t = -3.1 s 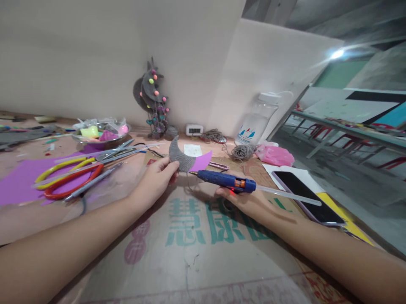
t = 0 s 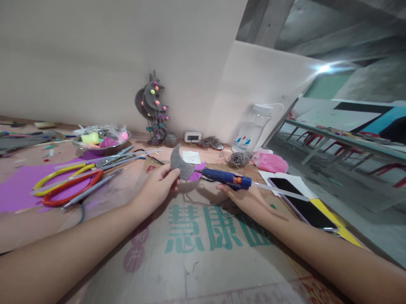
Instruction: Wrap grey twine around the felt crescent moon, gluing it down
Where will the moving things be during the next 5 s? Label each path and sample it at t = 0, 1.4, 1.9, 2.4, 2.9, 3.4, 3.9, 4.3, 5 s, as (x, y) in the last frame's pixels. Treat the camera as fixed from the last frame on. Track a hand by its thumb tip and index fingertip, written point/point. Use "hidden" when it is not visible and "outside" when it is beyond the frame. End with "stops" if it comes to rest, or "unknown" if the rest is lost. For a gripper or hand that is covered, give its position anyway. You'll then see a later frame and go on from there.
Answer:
purple felt crescent moon partly wrapped in grey twine: (185, 170) (186, 170) (187, 170) (187, 170) (185, 167) (185, 170) (193, 188) (197, 188) (196, 182)
blue hot glue gun: (225, 177) (227, 177) (234, 169) (217, 139) (201, 146) stops
loose strand of grey twine: (186, 193) (186, 192) (186, 191) (186, 191) (186, 188) (188, 193) (201, 186) (208, 181) (209, 183)
left hand: (184, 170)/(179, 178) (183, 171)/(179, 179) (183, 171)/(179, 179) (182, 169)/(178, 178) (181, 168)/(177, 176) (182, 168)/(178, 177) (186, 180)/(191, 180) (200, 197)/(196, 183) (197, 192)/(190, 183)
right hand: (216, 183)/(219, 184) (220, 184)/(221, 183) (226, 173)/(230, 187) (214, 145)/(215, 146) (207, 153)/(208, 149) (189, 205)/(190, 203) (204, 189)/(199, 191) (216, 174)/(214, 182) (211, 185)/(207, 184)

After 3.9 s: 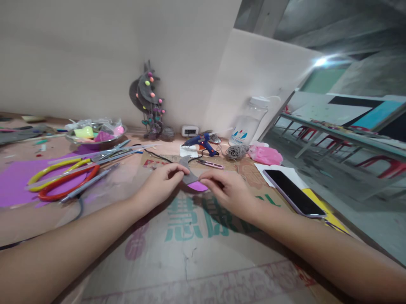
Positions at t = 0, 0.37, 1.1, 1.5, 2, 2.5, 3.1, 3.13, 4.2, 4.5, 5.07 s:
loose strand of grey twine: (199, 178) (206, 173) (207, 175) (204, 179) (204, 178) (210, 176) (203, 179) (203, 179) (202, 178) (206, 173) (207, 177)
left hand: (184, 173)/(189, 173) (198, 188)/(194, 175) (195, 184)/(189, 176) (190, 174)/(191, 172) (187, 176)/(189, 177) (190, 175)/(188, 174) (186, 169)/(184, 161) (186, 168)/(183, 157) (195, 176)/(189, 165) stops
right hand: (202, 181)/(197, 183) (213, 165)/(212, 174) (209, 177)/(204, 176) (205, 179)/(208, 187) (205, 177)/(208, 183) (212, 167)/(213, 169) (201, 181)/(204, 187) (201, 181)/(204, 187) (201, 181)/(199, 186) (210, 165)/(207, 170) (212, 165)/(208, 160)

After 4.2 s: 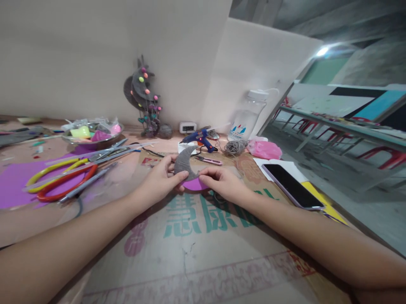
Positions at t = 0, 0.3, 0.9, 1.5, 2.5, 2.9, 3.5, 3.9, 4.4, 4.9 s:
purple felt crescent moon partly wrapped in grey twine: (187, 173) (187, 172) (187, 174) (188, 175) (187, 178) (186, 179) (178, 166) (179, 166) (183, 173) (186, 179)
small pink-handled thread snips: (209, 160) (209, 160) (209, 160) (207, 160) (204, 184) (202, 177) (230, 167) (229, 217) (214, 166) (203, 176)
loose strand of grey twine: (199, 175) (204, 169) (204, 174) (205, 177) (200, 181) (199, 183) (192, 159) (194, 160) (200, 174) (195, 183)
left hand: (192, 172)/(186, 162) (190, 170)/(185, 161) (190, 171)/(186, 162) (192, 173)/(187, 163) (190, 174)/(187, 163) (190, 174)/(188, 163) (182, 162)/(179, 157) (182, 163)/(180, 156) (187, 166)/(186, 158) (191, 170)/(192, 159)
right hand: (199, 177)/(197, 182) (207, 162)/(205, 166) (210, 161)/(206, 156) (211, 163)/(201, 157) (208, 174)/(206, 175) (208, 179)/(200, 172) (228, 162)/(227, 177) (231, 206)/(241, 219) (214, 169)/(213, 175) (207, 181)/(198, 165)

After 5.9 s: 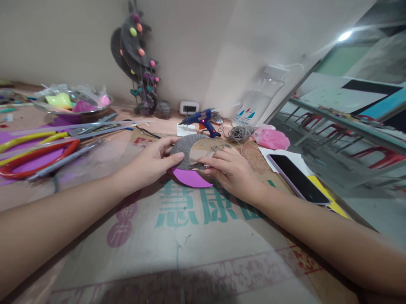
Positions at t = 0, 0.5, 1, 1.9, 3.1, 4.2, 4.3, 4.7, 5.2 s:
small pink-handled thread snips: (200, 166) (200, 167) (200, 167) (200, 167) (200, 168) (203, 152) (205, 154) (205, 154) hidden
left hand: (191, 154)/(194, 141) (190, 155)/(194, 143) (191, 156)/(194, 143) (190, 157)/(195, 143) (188, 157)/(194, 145) (184, 148)/(188, 142) stops
right hand: (204, 170)/(197, 161) (205, 170)/(196, 162) (206, 168)/(197, 162) (207, 169)/(197, 162) (204, 171)/(196, 164) (207, 167)/(200, 150) (208, 164)/(205, 145) (209, 163)/(199, 156) (207, 166)/(200, 167)

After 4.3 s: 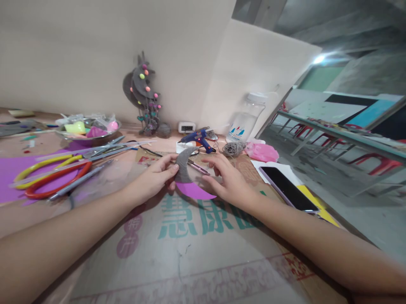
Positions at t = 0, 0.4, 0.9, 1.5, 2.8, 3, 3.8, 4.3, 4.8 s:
purple felt crescent moon partly wrapped in grey twine: (185, 177) (184, 178) (185, 178) (185, 171) (181, 161) stops
blue hot glue gun: (196, 136) (196, 136) (196, 136) (196, 136) (196, 136) (198, 137) (230, 150) (226, 171) (223, 173)
loose strand of grey twine: (199, 183) (198, 180) (198, 180) (205, 169) (196, 178) (195, 180) (194, 178) stops
left hand: (183, 166)/(186, 162) (184, 167)/(187, 163) (185, 166)/(187, 161) (187, 170)/(185, 169) (181, 160)/(179, 165) (181, 162)/(180, 167) (180, 159)/(180, 163) (178, 160)/(177, 167) (179, 160)/(178, 166)
right hand: (204, 179)/(201, 162) (205, 178)/(196, 172) (202, 180)/(197, 182) (201, 180)/(201, 181) (217, 150)/(215, 142) (203, 148)/(204, 139) (222, 158)/(220, 161) (216, 179)/(220, 181) (214, 180)/(216, 178)

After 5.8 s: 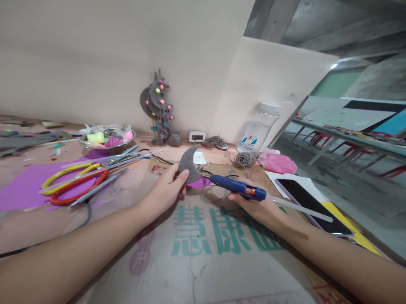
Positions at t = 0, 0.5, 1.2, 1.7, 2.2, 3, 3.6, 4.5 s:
blue hot glue gun: (237, 187) (236, 186) (236, 186) (241, 178) (246, 169) (222, 151) (209, 150) (210, 149)
loose strand of grey twine: (204, 193) (203, 192) (204, 192) (206, 189) (210, 190) (215, 193) (213, 191) (210, 187)

